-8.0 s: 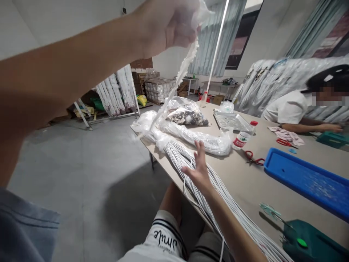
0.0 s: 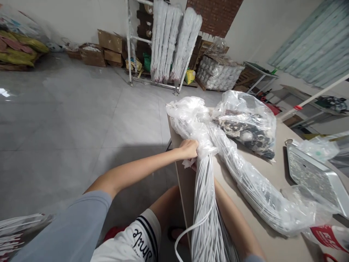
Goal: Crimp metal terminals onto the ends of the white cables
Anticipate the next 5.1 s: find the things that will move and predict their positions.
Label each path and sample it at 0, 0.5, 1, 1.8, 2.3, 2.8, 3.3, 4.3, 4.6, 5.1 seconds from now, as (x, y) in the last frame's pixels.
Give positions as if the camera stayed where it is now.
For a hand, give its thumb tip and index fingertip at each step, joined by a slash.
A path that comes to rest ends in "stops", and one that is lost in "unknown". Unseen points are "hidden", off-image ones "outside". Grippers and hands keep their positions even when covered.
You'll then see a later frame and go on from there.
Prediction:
thin plastic tie strip: (189, 162) (191, 160) (178, 160) (174, 166) (199, 163) (176, 156) (189, 156) stops
partly wrapped white cable bundle: (205, 186) (203, 192) (194, 191) (193, 198) stops
left hand: (194, 153)/(194, 152) (190, 163)/(187, 162) (176, 159)/(176, 162) (172, 166)/(169, 171) (172, 158)/(167, 160) (179, 153)/(175, 157) (185, 153)/(181, 159) (178, 156)/(177, 161) (174, 154)/(175, 157) (180, 158)/(181, 159)

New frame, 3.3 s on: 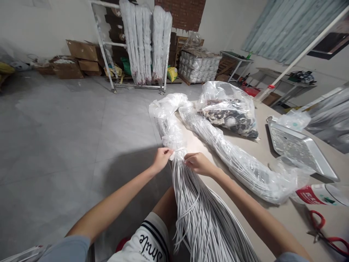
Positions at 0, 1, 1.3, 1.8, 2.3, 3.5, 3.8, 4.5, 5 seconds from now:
thin plastic tie strip: (178, 151) (177, 151) (178, 151) (179, 150) (177, 149) (184, 145) stops
left hand: (173, 149)/(171, 156) (168, 153)/(168, 158) (164, 152)/(166, 154) (169, 154)/(170, 156) (172, 151)/(174, 152) (186, 142)/(189, 138) (180, 144)/(183, 146) (184, 145)/(180, 150) (184, 148)/(181, 151)
right hand: (186, 163)/(185, 168) (198, 144)/(199, 152) (203, 140)/(203, 149) (198, 139)/(193, 141) (185, 146)/(182, 145) (183, 147)/(180, 148) (187, 145)/(184, 150) stops

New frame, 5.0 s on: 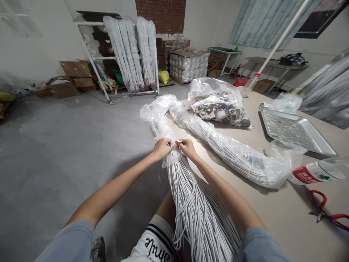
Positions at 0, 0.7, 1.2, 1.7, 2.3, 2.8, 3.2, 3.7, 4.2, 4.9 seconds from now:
thin plastic tie strip: (175, 144) (173, 146) (172, 144) (174, 144) (175, 149) (174, 148) (173, 150) (173, 153) (173, 155) (172, 144)
partly wrapped white cable bundle: (186, 186) (186, 186) (186, 186) (186, 186) (186, 186) (186, 186) (188, 189) (190, 204) (192, 204) (184, 189)
left hand: (175, 145)/(173, 149) (173, 145)/(174, 146) (174, 145)/(174, 146) (174, 145)/(174, 145) (170, 145)/(170, 149) (169, 142)/(170, 145) (173, 138)/(172, 142) (175, 139)/(171, 139) (178, 140)/(174, 138) (171, 142)/(171, 145)
right hand: (176, 141)/(176, 147) (173, 147)/(173, 149) (174, 148)/(178, 151) (179, 147)/(178, 150) (180, 150)/(186, 154) (177, 152)/(182, 158) (173, 151)/(176, 158) (168, 156)/(171, 163) (170, 160)/(172, 167) (175, 146)/(171, 143)

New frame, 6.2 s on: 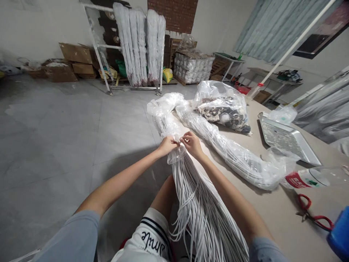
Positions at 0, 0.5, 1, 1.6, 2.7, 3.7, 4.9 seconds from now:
right hand: (180, 139)/(180, 141) (183, 138)/(182, 143) (181, 148)/(175, 144) (181, 146)/(177, 144) (180, 146)/(179, 144) (181, 146)/(182, 144) (184, 148)/(181, 148)

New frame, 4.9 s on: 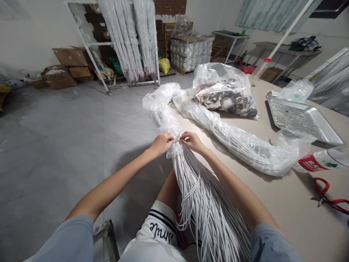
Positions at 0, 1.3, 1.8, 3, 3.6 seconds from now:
thin plastic tie strip: (177, 140) (169, 145) (169, 146) (177, 125) (179, 158)
left hand: (173, 141)/(175, 143) (148, 186)/(151, 189) (156, 184)/(160, 185) (175, 125)/(176, 130) (164, 166)/(165, 169)
right hand: (182, 141)/(180, 141) (180, 140)/(179, 141) (179, 141)/(176, 142) (178, 125)/(177, 125) (199, 151)/(198, 153)

